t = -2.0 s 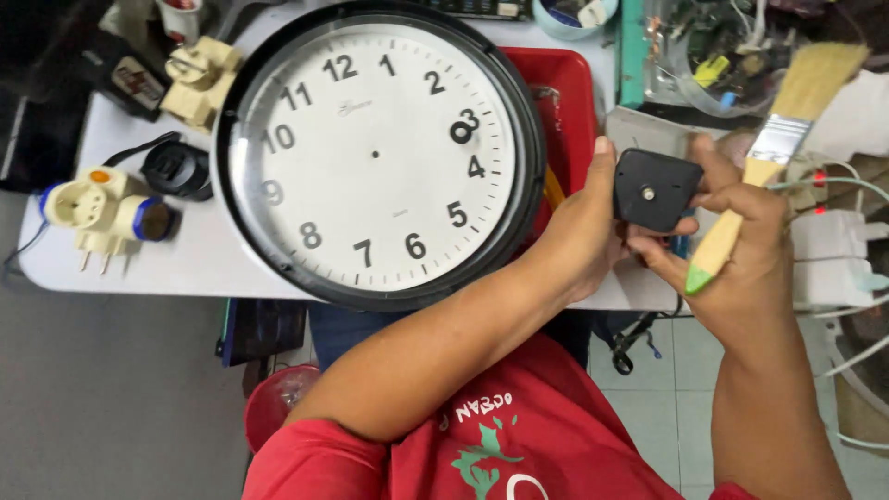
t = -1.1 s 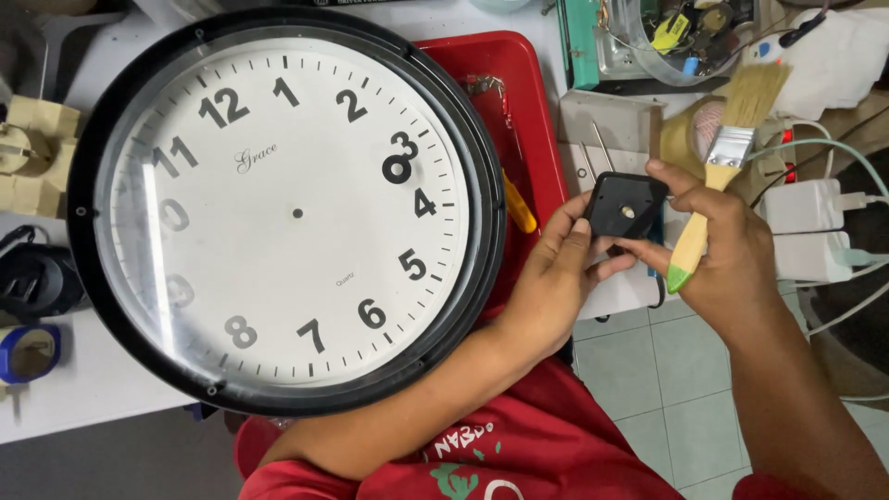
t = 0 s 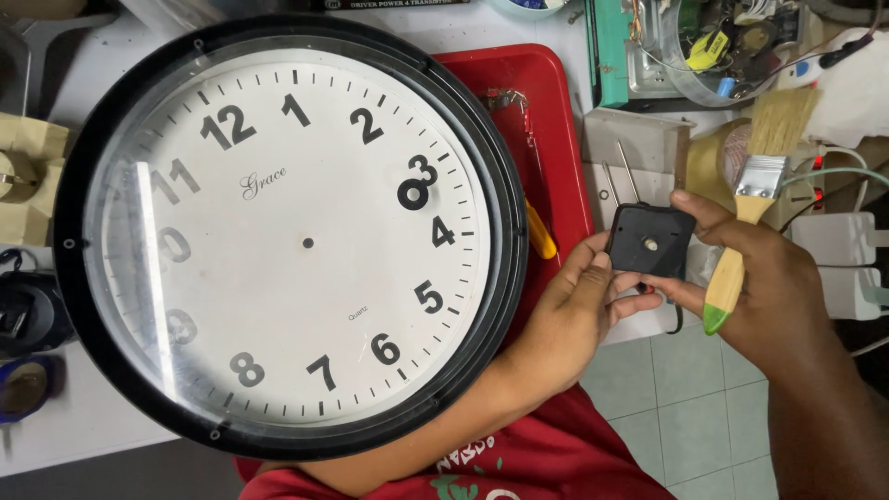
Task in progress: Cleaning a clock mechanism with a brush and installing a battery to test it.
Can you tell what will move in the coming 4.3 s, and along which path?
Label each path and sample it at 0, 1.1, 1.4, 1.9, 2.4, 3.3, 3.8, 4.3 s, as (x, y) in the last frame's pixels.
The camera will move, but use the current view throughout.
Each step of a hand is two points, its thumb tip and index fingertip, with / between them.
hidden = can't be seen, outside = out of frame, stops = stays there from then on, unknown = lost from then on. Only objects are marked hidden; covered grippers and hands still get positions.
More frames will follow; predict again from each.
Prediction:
black square clock mechanism: (651, 240) (680, 293) (637, 325) (201, 332) (268, 303) (308, 284) (321, 284) (355, 318)
wooden paintbrush with green tip: (753, 203) (758, 245) (736, 261) (601, 279) (576, 288) (583, 274) (585, 289) (585, 288)
left hand: (606, 255)/(636, 239) (694, 367)/(634, 263) (657, 394)/(598, 290) (257, 379)/(110, 340) (296, 348)/(212, 285) (329, 334)/(258, 248) (334, 334)/(276, 245) (365, 374)/(310, 281)
right hand: (659, 289)/(704, 252) (625, 313)/(702, 257) (614, 345)/(679, 259) (593, 299)/(578, 260) (549, 309)/(557, 273) (557, 306)/(559, 263) (558, 334)/(558, 278) (570, 341)/(562, 276)

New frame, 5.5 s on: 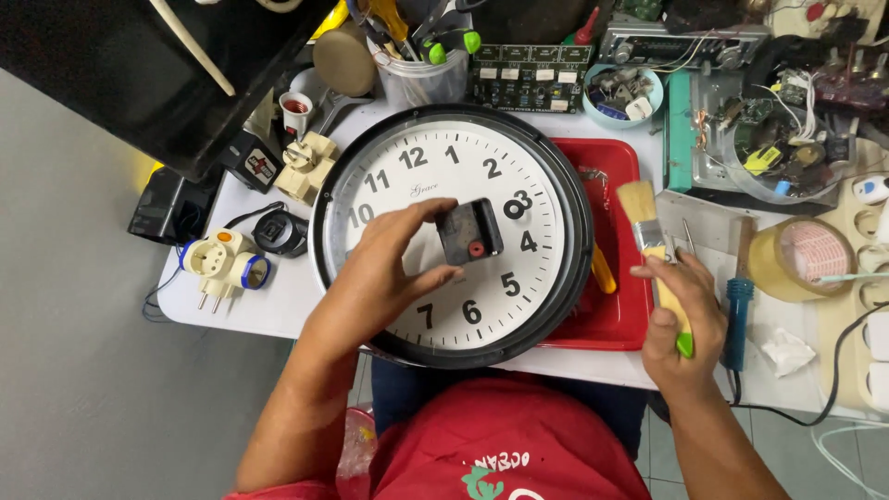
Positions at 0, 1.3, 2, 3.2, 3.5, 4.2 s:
black square clock mechanism: (469, 231) (476, 217) (506, 250) (517, 259) (505, 253) (502, 253)
wooden paintbrush with green tip: (658, 264) (574, 214) stops
left hand: (461, 278)/(451, 205) (469, 262)/(454, 198) (493, 291)/(490, 235) (507, 279)/(504, 225) (509, 264)/(509, 251) (509, 266)/(519, 239)
right hand: (660, 316)/(654, 265) (575, 283)/(572, 223) (522, 296)/(532, 222) (522, 292)/(532, 223) (517, 282)/(520, 218) (521, 281)/(524, 231)

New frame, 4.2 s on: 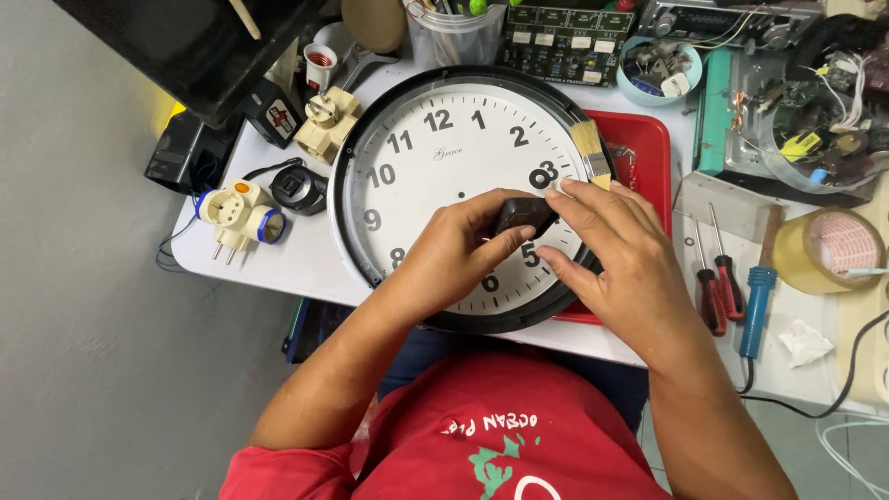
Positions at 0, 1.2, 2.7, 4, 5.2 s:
black square clock mechanism: (525, 218) (500, 205) (501, 210) (471, 194) (456, 107)
left hand: (531, 232)/(543, 206) (502, 211)/(510, 208) (503, 221)/(513, 213) (470, 206)/(479, 194) (446, 101)/(447, 134)
right hand: (541, 249)/(549, 197) (688, 272)/(672, 261) (680, 305)/(662, 280) (605, 239)/(614, 205) (662, 342)/(679, 305)

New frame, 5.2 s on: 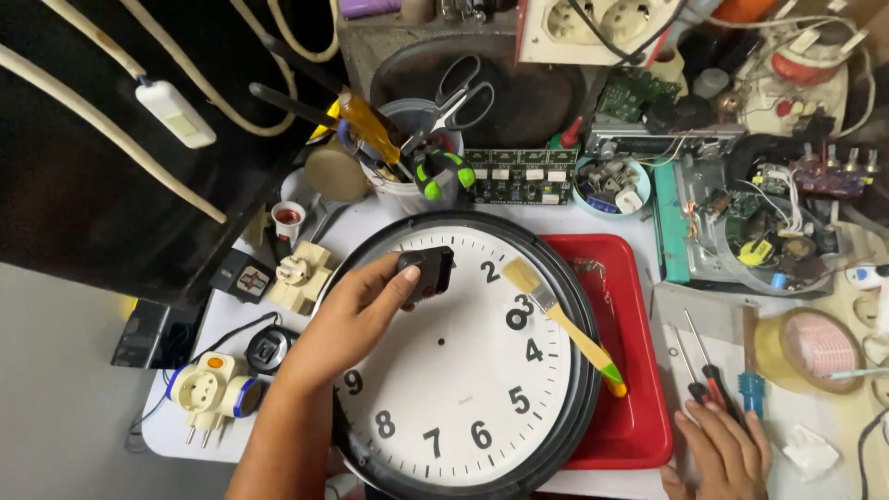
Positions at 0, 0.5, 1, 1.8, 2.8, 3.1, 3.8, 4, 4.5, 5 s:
black square clock mechanism: (425, 271) (425, 266) (425, 301) (477, 274) (468, 292) (437, 291) (445, 309) (448, 308) (437, 302) (451, 308)
black rubber washer: (517, 319) (517, 319) (517, 319) (517, 319) (517, 319) (517, 319) (517, 321) (516, 325) (503, 325) (504, 336)
left hand: (414, 270)/(420, 296) (411, 266)/(432, 282) (407, 302)/(432, 305) (492, 291)/(493, 274) (460, 311)/(476, 288) (431, 310)/(447, 285) (442, 324)/(454, 301) (446, 324)/(455, 301) (432, 317)/(443, 299) (455, 320)/(459, 299)
right hand: (670, 464)/(679, 415) (697, 425)/(682, 410) (678, 484)/(695, 411) (685, 386)/(667, 347) (585, 383)/(589, 341) (546, 339)/(543, 314) (525, 326)/(517, 309) (523, 326)/(521, 317) (496, 332)/(506, 331) (522, 333)/(519, 322)

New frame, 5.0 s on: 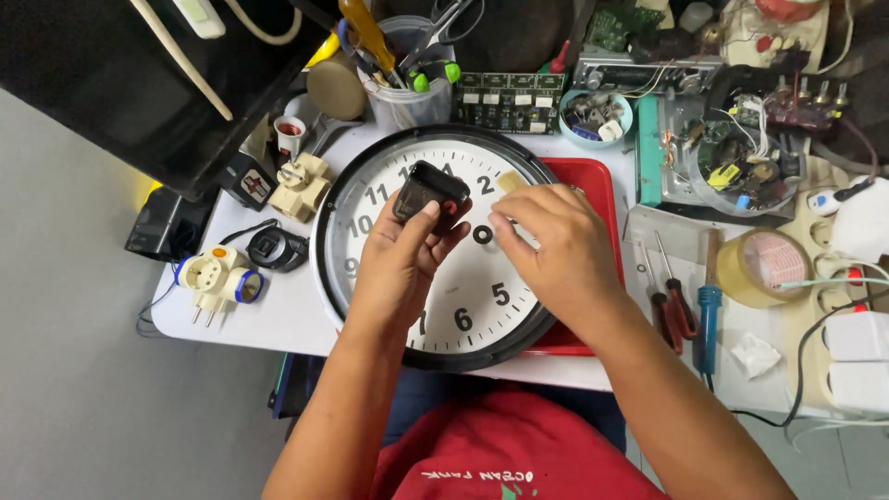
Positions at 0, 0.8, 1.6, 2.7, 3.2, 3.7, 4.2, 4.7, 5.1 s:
black square clock mechanism: (432, 196) (469, 178) (471, 176) (484, 198) (481, 217) (472, 213) (482, 219) (496, 238) (507, 239)
left hand: (435, 206)/(439, 191) (470, 194)/(469, 161) (431, 174)/(464, 137) (493, 249)/(458, 154) (505, 254)/(470, 183) (487, 240)/(464, 184) (492, 233)/(462, 170) (509, 276)/(481, 201) (510, 272)/(492, 202)
right hand: (494, 222)/(492, 214) (527, 181)/(519, 160) (478, 216)/(482, 155) (494, 205)/(477, 194) (512, 202)/(494, 225) (485, 230)/(488, 212) (501, 226)/(497, 219) (502, 242)/(501, 228) (511, 230)/(503, 244)

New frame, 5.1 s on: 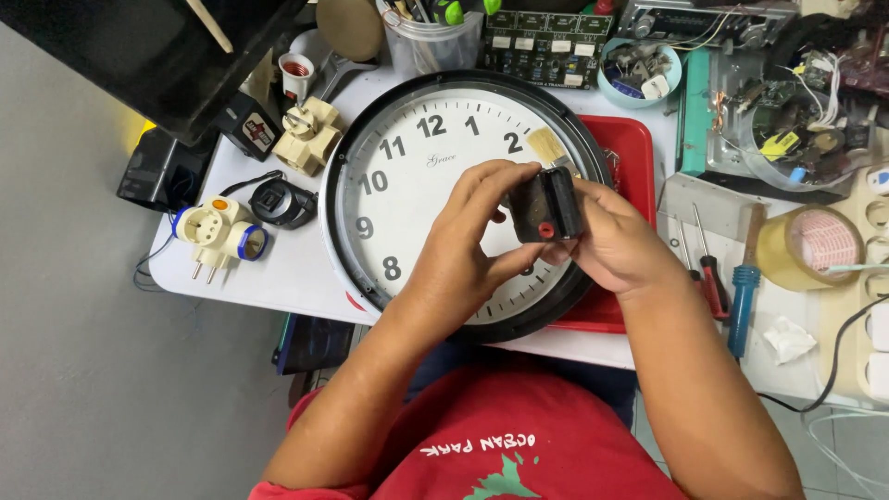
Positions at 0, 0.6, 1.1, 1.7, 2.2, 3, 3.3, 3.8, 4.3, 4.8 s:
black square clock mechanism: (545, 206) (556, 195) (548, 189) (551, 213) (543, 201) (539, 198) (550, 199) (556, 208) (554, 204) (559, 216)
left hand: (546, 243)/(534, 162) (569, 239)/(536, 154) (567, 229)/(524, 150) (540, 203)/(531, 187) (562, 242)/(515, 201) (551, 233)/(516, 161) (564, 237)/(536, 180) (511, 191)/(583, 220) (566, 249)/(539, 173) (556, 254)/(547, 176)
right hand: (548, 195)/(537, 211) (546, 206)/(553, 212) (550, 191)/(547, 192) (557, 188)/(560, 222) (600, 201)/(576, 164) (592, 211)/(562, 191) (600, 217)/(572, 198) (610, 196)/(603, 170) (626, 229)/(595, 199) (603, 228)/(575, 226)

